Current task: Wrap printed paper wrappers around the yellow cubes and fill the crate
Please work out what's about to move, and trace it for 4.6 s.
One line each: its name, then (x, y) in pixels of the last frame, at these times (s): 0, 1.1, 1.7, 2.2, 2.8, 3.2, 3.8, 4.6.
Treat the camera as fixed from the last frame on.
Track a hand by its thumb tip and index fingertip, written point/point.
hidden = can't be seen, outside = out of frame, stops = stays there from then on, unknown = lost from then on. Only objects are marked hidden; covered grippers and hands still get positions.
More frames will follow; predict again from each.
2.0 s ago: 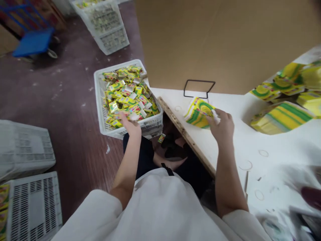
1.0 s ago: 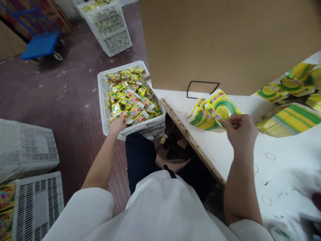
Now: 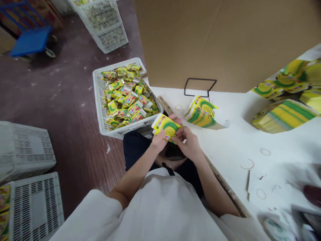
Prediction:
yellow-green printed paper wrapper: (167, 127) (174, 129) (181, 136) (184, 139) (180, 136) (179, 139) (157, 110) (157, 110)
left hand: (165, 129)/(174, 121) (170, 128)/(171, 130) (184, 150)/(180, 131) (185, 148)/(184, 130) (177, 143)/(177, 128) (175, 148)/(179, 135) (152, 119)/(148, 112) (148, 106)/(145, 111)
right hand: (174, 136)/(179, 134) (178, 134)/(180, 136) (183, 137)/(183, 126) (185, 135)/(180, 123) (184, 139)/(177, 127) (178, 145)/(175, 140) (214, 118)/(216, 112) (210, 119)/(211, 114)

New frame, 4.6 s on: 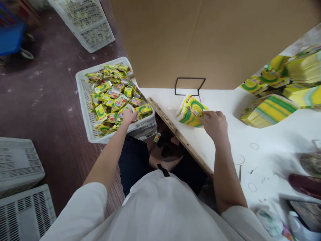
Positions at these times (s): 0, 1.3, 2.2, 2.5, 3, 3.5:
yellow-green printed paper wrapper: (197, 108) (161, 132) (171, 137) (179, 144) (171, 138) (170, 141)
left hand: (139, 109)/(135, 114) (151, 126)/(165, 122) (175, 151)/(171, 132) (176, 151)/(180, 131) (171, 142)/(169, 126) (169, 149)/(170, 136)
right hand: (200, 118)/(202, 113) (165, 144)/(167, 141) (174, 142)/(168, 138) (174, 137)/(172, 125) (178, 139)/(168, 131) (172, 147)/(168, 143)

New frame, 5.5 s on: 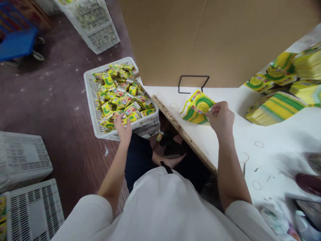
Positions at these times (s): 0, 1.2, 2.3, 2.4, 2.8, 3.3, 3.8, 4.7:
yellow-green printed paper wrapper: (203, 106) (163, 126) (174, 125) (175, 132) (174, 122) (182, 127) (183, 128) (183, 132)
left hand: (141, 122)/(139, 116) (160, 121)/(163, 120) (162, 120)/(159, 108) (172, 125)/(161, 105) (180, 134)/(169, 121) (185, 140)/(176, 119) (190, 144)/(180, 118) (184, 142)/(179, 125)
right hand: (207, 111)/(215, 109) (165, 137)/(170, 129) (180, 131)/(175, 128) (180, 133)/(174, 130) (183, 129)/(196, 109) unknown

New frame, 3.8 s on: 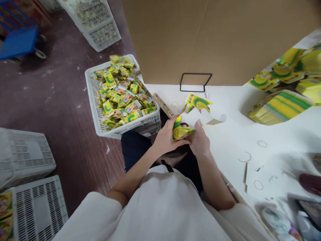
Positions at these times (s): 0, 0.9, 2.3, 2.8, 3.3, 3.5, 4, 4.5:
left hand: (191, 142)/(181, 116) (185, 140)/(180, 123) (186, 142)/(183, 125) (185, 142)/(181, 123) (185, 141)/(181, 123) (185, 141)/(181, 123) (185, 141)/(183, 125) (184, 140)/(179, 123)
right hand: (197, 118)/(180, 114) (185, 124)/(180, 117) (192, 122)/(176, 119) (191, 122)/(177, 118) (189, 123)/(177, 119) (189, 123)/(178, 119) stops

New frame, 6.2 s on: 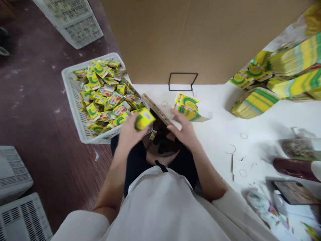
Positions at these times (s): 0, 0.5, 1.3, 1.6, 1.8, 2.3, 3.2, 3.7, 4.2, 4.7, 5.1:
yellow-green printed paper wrapper: (144, 120) (102, 116) stops
yellow-green printed paper wrapper: (189, 104) (189, 105) (141, 124) (139, 125) (136, 127) (139, 126) (142, 127) (150, 125) (152, 129) (156, 131) (156, 132)
left hand: (146, 127)/(137, 113) (144, 126)/(137, 116) (136, 121)/(155, 119) (137, 121)/(154, 118) (132, 118)/(148, 118) (134, 123)/(148, 119) (145, 119)/(149, 123) (148, 121)/(150, 120) (166, 139)/(159, 124) (170, 140)/(159, 121) (166, 138)/(160, 121)
right hand: (171, 123)/(171, 110) (192, 108)/(197, 107) (151, 136)/(157, 131) (149, 140)/(156, 134) (147, 143)/(153, 131) (149, 140)/(153, 131) (152, 138)/(153, 134) (162, 127)/(163, 130) (161, 131)/(156, 126) (161, 126)/(156, 119) (162, 125)/(155, 120)

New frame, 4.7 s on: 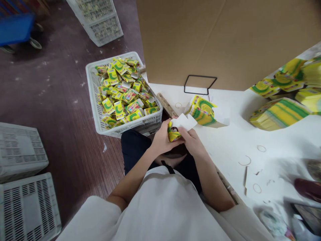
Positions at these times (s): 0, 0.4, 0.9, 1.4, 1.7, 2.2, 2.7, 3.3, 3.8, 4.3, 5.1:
yellow-green printed paper wrapper: (177, 130) (176, 131) (174, 131) (170, 129) (172, 128) (106, 90) stops
yellow-green printed paper wrapper: (205, 107) (205, 107) (205, 107) (205, 107) (205, 107) (206, 107) (207, 107) (167, 128) (157, 129) (169, 127) (176, 129)
left hand: (183, 142)/(174, 121) (179, 139)/(176, 121) (177, 140)/(174, 124) (171, 136)/(169, 124) (171, 135)/(170, 122) (160, 121)/(150, 110) (169, 128)/(168, 121) (165, 126)/(170, 118) (152, 120)/(161, 124) (161, 121)/(164, 122) (179, 139)/(174, 121)
right hand: (177, 126)/(171, 119) (178, 126)/(170, 120) (170, 136)/(168, 118) (174, 133)/(168, 125) (174, 134)/(171, 124) (207, 113)/(211, 112) (207, 112)/(215, 111) (167, 134)/(175, 136) (161, 142)/(166, 137) (174, 131)/(171, 131) (179, 127)/(172, 123)

